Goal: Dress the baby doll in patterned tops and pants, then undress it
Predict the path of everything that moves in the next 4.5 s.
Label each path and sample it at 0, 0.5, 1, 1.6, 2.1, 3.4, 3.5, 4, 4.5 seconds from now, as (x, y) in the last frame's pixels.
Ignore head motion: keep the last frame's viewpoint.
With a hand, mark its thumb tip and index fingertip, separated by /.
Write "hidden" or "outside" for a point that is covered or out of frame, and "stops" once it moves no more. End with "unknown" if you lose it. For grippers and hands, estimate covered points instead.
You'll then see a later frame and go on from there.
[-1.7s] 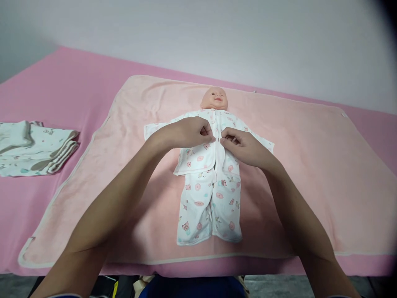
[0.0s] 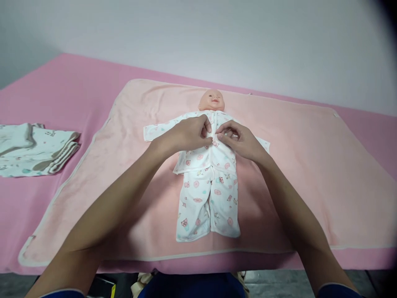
left hand: (212, 143)/(209, 133) (213, 130)/(207, 130) (213, 125)/(210, 129) (213, 126)/(209, 128) (210, 112)/(212, 110) (214, 112)/(210, 113) (212, 113)/(210, 113) (211, 113)/(208, 110) (215, 112)/(206, 111)
right hand: (217, 136)/(217, 135) (218, 121)/(220, 120) (220, 124)/(218, 124) (218, 127)/(218, 127) (219, 116)/(217, 109) (215, 112)/(217, 108) (215, 112)/(218, 107) (213, 110)/(220, 109) (213, 112)/(215, 112)

